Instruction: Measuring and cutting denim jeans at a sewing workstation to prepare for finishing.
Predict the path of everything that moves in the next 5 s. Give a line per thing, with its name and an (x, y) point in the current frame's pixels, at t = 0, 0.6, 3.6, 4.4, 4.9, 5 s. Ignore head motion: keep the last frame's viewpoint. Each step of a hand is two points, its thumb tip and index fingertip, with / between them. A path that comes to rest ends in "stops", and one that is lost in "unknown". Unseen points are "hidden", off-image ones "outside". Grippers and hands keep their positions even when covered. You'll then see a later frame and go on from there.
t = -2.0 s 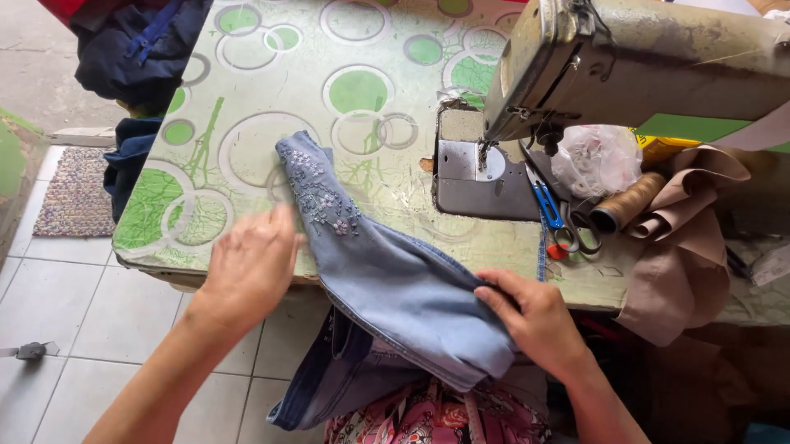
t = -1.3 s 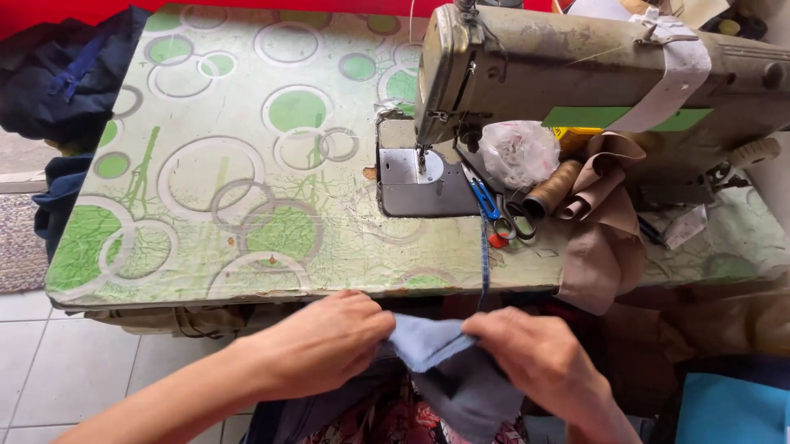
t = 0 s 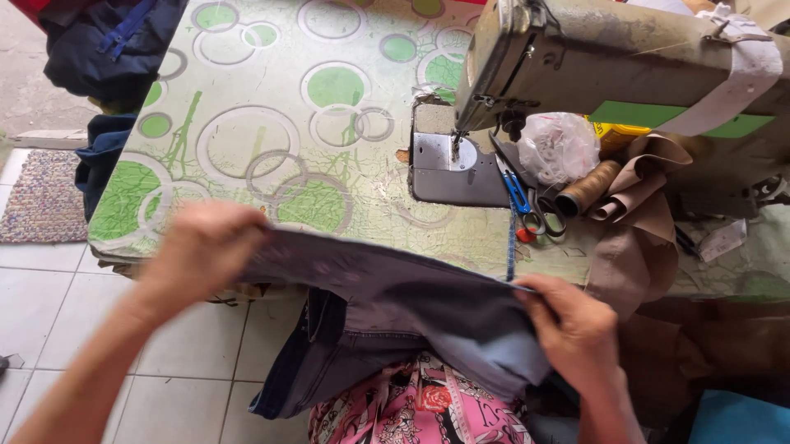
embroidered blue denim jeans: (413, 302) (383, 262) (390, 288) stops
pink measuring tape: hidden hidden (307, 331) (420, 252) (443, 244) (452, 238)
left hand: (266, 236)/(267, 231) (420, 136)/(416, 129) (246, 333)/(239, 339) (381, 196)/(368, 198) (400, 170)/(402, 166) (402, 167)/(407, 169)
right hand: (520, 297)/(516, 283) (422, 362)/(416, 343) (671, 388)/(574, 327) (464, 311)/(459, 322) (477, 302)/(480, 297) (508, 298)/(498, 283)

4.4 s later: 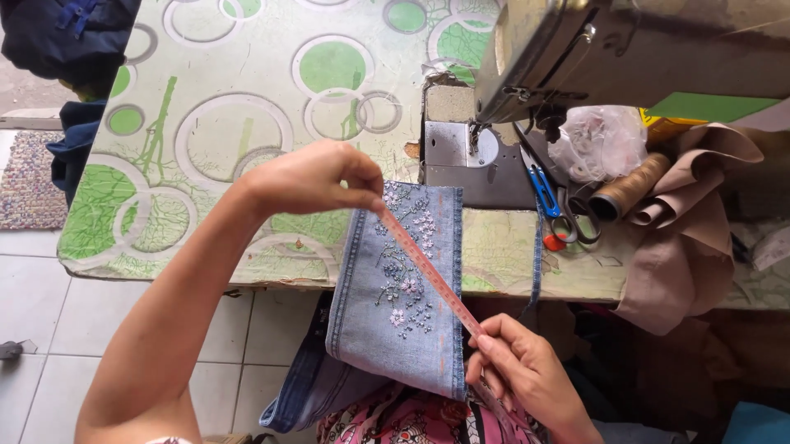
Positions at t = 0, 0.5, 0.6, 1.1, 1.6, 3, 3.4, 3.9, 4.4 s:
pink measuring tape: (432, 274) (459, 269) (470, 262) (434, 289) (434, 284) (437, 280) (436, 277) stops
left hand: (385, 212)/(370, 213) (407, 175)/(409, 171) (409, 170)/(415, 173) (425, 196)/(429, 199) (444, 232)/(439, 189) (443, 248)/(439, 189) (444, 243)/(433, 203) (443, 242)/(432, 206) (441, 240)/(440, 198)
right hand: (481, 337)/(475, 349) (500, 342)/(504, 339) (538, 341)/(528, 328) (436, 370)/(432, 376) (447, 372)/(441, 365) (558, 232)/(567, 222) (563, 239)/(559, 227) (558, 249)/(561, 228) (556, 246)/(560, 228)

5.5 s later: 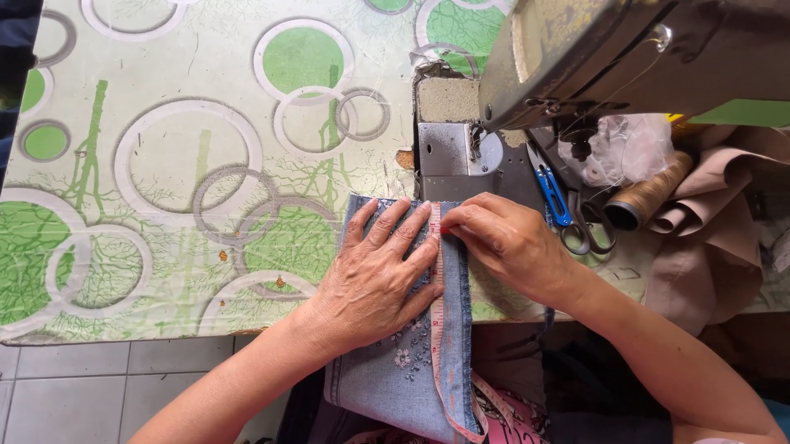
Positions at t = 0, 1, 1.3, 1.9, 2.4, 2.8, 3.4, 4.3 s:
pink measuring tape: (437, 323) (439, 327) (443, 326) (432, 239) (406, 241) (410, 241) (412, 240) (420, 238)
left hand: (444, 282)/(437, 236) (436, 214)/(430, 204) (441, 204)/(440, 209) (360, 225)/(349, 213) (343, 232)/(338, 231) (406, 292)/(380, 252) (405, 290)/(381, 242) (391, 283)/(426, 238)
right hand: (455, 230)/(442, 222) (515, 251)/(507, 241) (484, 227)/(474, 199) (471, 245)/(464, 253) (444, 246)/(452, 260) (447, 248)/(455, 259) (446, 246)/(456, 261) (450, 243)/(481, 254)

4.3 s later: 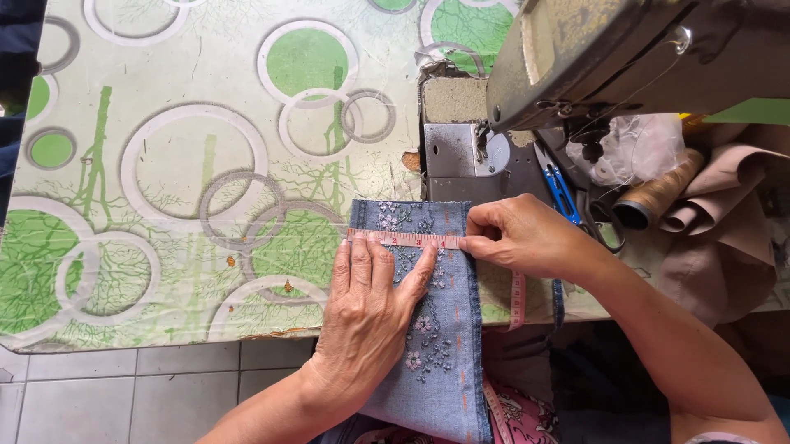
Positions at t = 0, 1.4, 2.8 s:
red tailor's chalk: hidden (474, 220) (452, 214)
right hand: (456, 245)/(487, 255) (469, 222)/(471, 224) (453, 210)/(459, 212)

